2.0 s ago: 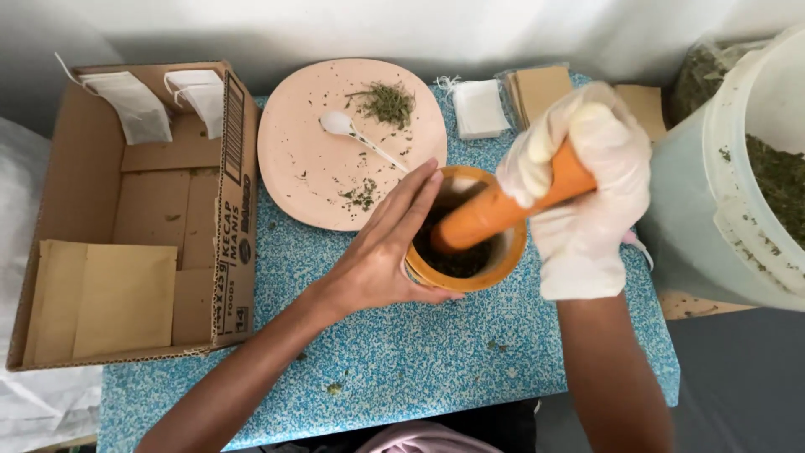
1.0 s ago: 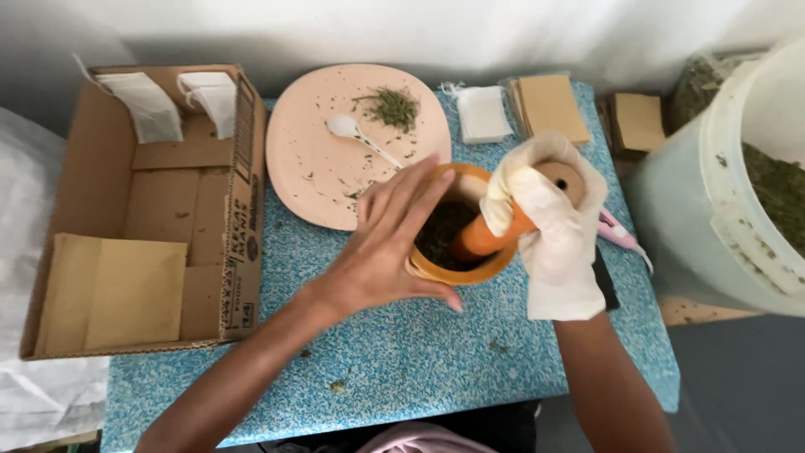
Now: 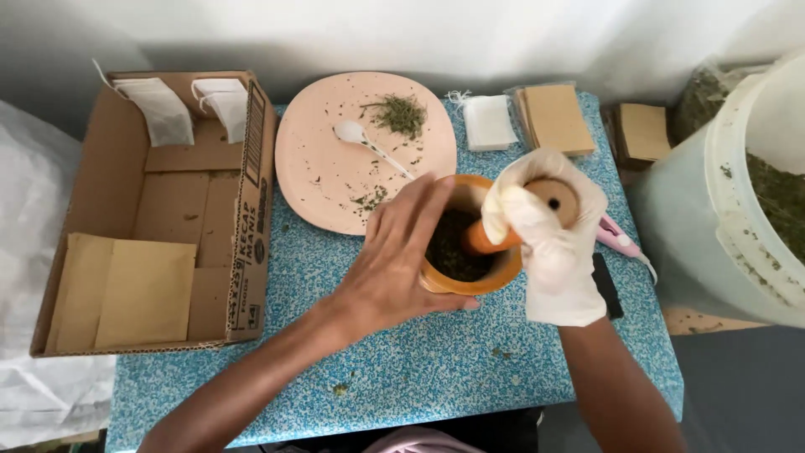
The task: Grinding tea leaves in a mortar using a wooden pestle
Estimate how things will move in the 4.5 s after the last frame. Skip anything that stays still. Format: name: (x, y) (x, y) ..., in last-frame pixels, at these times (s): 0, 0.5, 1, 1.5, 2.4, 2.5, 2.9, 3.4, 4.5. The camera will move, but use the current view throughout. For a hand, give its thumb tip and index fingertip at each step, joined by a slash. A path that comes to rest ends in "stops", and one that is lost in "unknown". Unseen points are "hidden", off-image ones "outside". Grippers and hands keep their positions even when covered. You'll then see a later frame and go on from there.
wooden pestle: (516, 220) (508, 222) (500, 204) (489, 250) (497, 216) (503, 217) (504, 188) (499, 207) (485, 203)
left hand: (477, 310)/(448, 181) (463, 316)/(456, 184) (465, 310)/(450, 184) stops
right hand: (503, 191)/(504, 199) (485, 198)/(490, 218) (486, 170)/(494, 184) (458, 243)/(455, 253) (498, 173)/(487, 195) (493, 169)/(491, 198) (494, 129)/(487, 154) (528, 141)/(514, 171) (437, 164)/(458, 193)

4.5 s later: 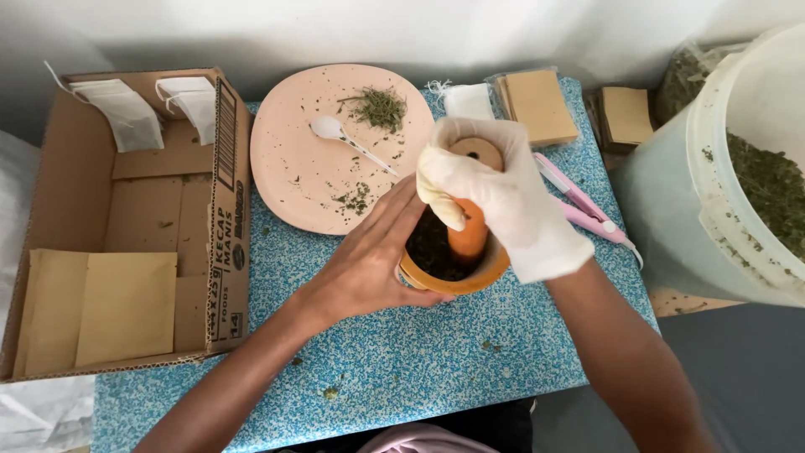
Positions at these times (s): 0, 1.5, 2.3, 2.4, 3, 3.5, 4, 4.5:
wooden pestle: (469, 201) (514, 210) (516, 208) (503, 206) (484, 206) (504, 207) (495, 200) (494, 220)
left hand: (449, 304)/(431, 184) (449, 304)/(433, 177) (478, 304)/(422, 193) (473, 320)/(428, 188) (483, 319)/(434, 185) (470, 307)/(428, 186) (458, 304)/(427, 179) (448, 303)/(430, 176)
right hand: (418, 161)/(441, 191) (491, 157)/(489, 189) (541, 168)/(523, 184) (525, 161)/(501, 186) (488, 166)/(485, 165) (512, 160)/(491, 199) (457, 160)/(469, 166) (506, 164)/(493, 191)

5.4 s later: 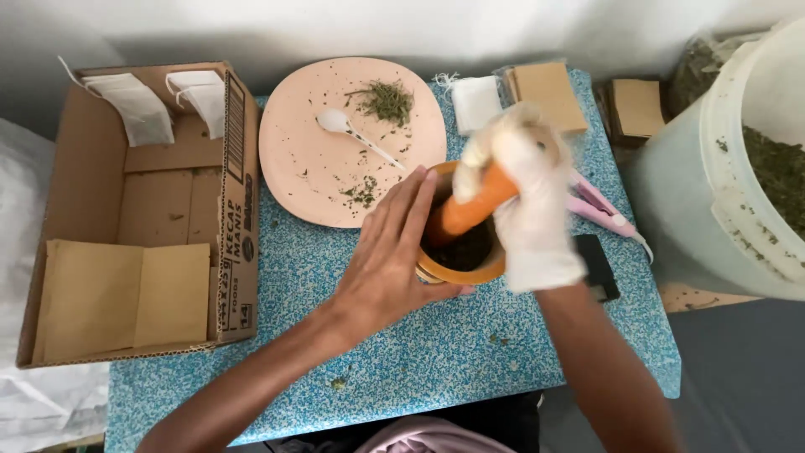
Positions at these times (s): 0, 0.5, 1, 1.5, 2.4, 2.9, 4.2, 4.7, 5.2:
wooden pestle: (488, 191) (500, 195) (510, 194) (514, 197) (535, 195) (518, 194) (551, 214) (543, 219) (488, 208)
left hand: (470, 295)/(432, 177) (466, 302)/(435, 177) (471, 291)/(427, 179) (473, 298)/(434, 185) (472, 306)/(426, 176) (473, 313)/(438, 180) (464, 296)/(449, 184) (463, 303)/(431, 179) (466, 304)/(430, 176)
right hand: (487, 123)/(476, 169) (514, 160)/(507, 159) (482, 156)/(496, 165) (508, 148)/(507, 170) (562, 139)/(540, 167) (520, 154)/(511, 176) (558, 171)/(545, 186) (572, 170)/(546, 194) (501, 167)/(487, 181)

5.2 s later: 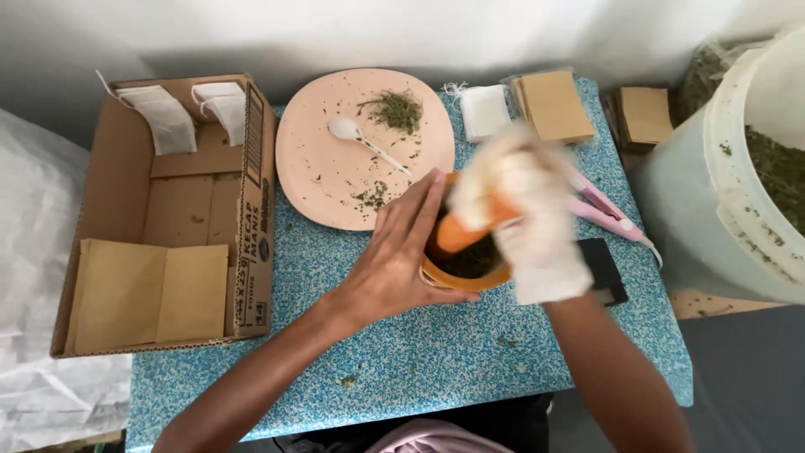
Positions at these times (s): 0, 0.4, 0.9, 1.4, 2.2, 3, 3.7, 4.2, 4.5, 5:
wooden pestle: (491, 206) (507, 197) (488, 192) (511, 203) (507, 196) (498, 193) (485, 194) (484, 201) (497, 200) (511, 203)
left hand: (473, 305)/(437, 179) (473, 305)/(437, 180) (476, 304)/(443, 179) (473, 305)/(441, 182) (490, 299)/(427, 179) (450, 302)/(443, 173) (462, 299)/(430, 177) (460, 309)/(421, 172) (449, 299)/(428, 167) (464, 305)/(431, 179)
right hand: (502, 168)/(489, 181) (513, 146)/(509, 174) (476, 145)/(486, 154) (518, 153)/(524, 161) (502, 138)/(504, 169) (492, 142)/(491, 157) (479, 134)/(481, 157) (494, 147)/(488, 169) (497, 152)/(499, 154) (528, 154)/(523, 167)

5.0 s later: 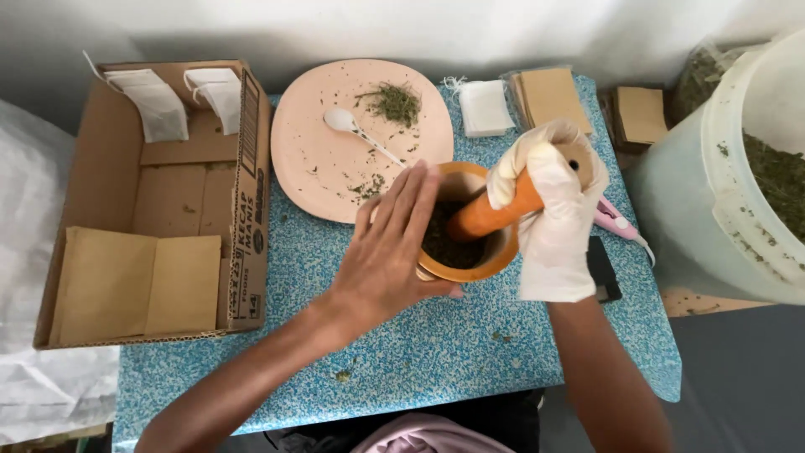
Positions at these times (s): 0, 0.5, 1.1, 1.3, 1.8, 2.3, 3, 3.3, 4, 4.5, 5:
wooden pestle: (516, 198) (511, 201) (532, 197) (492, 181) (488, 180) (489, 190) (525, 180) (508, 192) (529, 198) (521, 196) (511, 194)
left hand: (461, 300)/(431, 173) (454, 295)/(436, 168) (457, 292)/(430, 172) (459, 294)/(432, 173) (455, 294)/(432, 173) (457, 292)/(434, 173) (481, 291)/(428, 186) (464, 295)/(455, 181) (451, 305)/(456, 187) (456, 302)/(450, 177) (453, 295)/(436, 188)
right hand: (535, 148)/(528, 162) (497, 156)/(499, 173) (562, 149)/(522, 179) (490, 129)/(469, 169) (475, 128)/(476, 148) (495, 146)/(484, 165) (551, 130)/(518, 152) (490, 160)/(495, 171) (549, 150)/(526, 163) (535, 140)/(522, 165) (501, 139)/(505, 155)

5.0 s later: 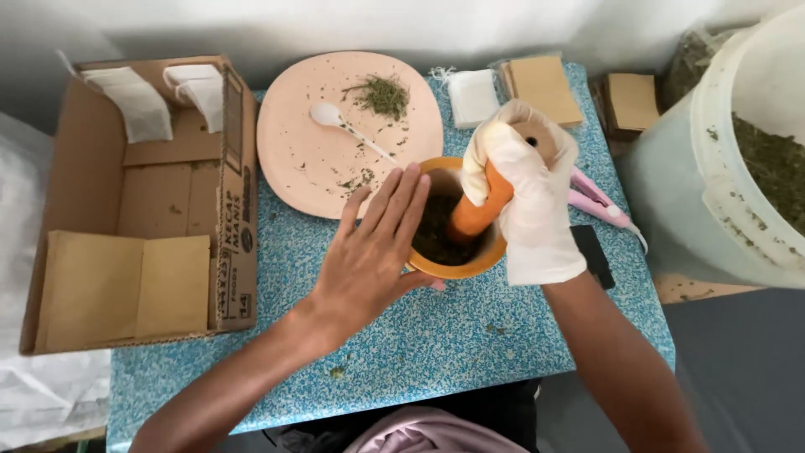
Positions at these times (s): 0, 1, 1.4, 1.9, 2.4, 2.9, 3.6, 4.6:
wooden pestle: (497, 185) (516, 188) (517, 184) (516, 180) (471, 182) (481, 174) (523, 177) (500, 185)
left hand: (445, 288)/(424, 180) (472, 277)/(425, 180) (456, 287)/(435, 171) (458, 294)/(437, 164) (465, 300)/(428, 162) (461, 307)/(431, 170) (465, 302)/(428, 182) (464, 299)/(437, 181)
right hand: (485, 129)/(490, 145) (556, 119)/(511, 163) (567, 121)/(518, 157) (574, 123)/(529, 149) (500, 115)/(478, 152) (479, 114)/(463, 151) (546, 110)/(527, 143) (497, 146)/(494, 156)

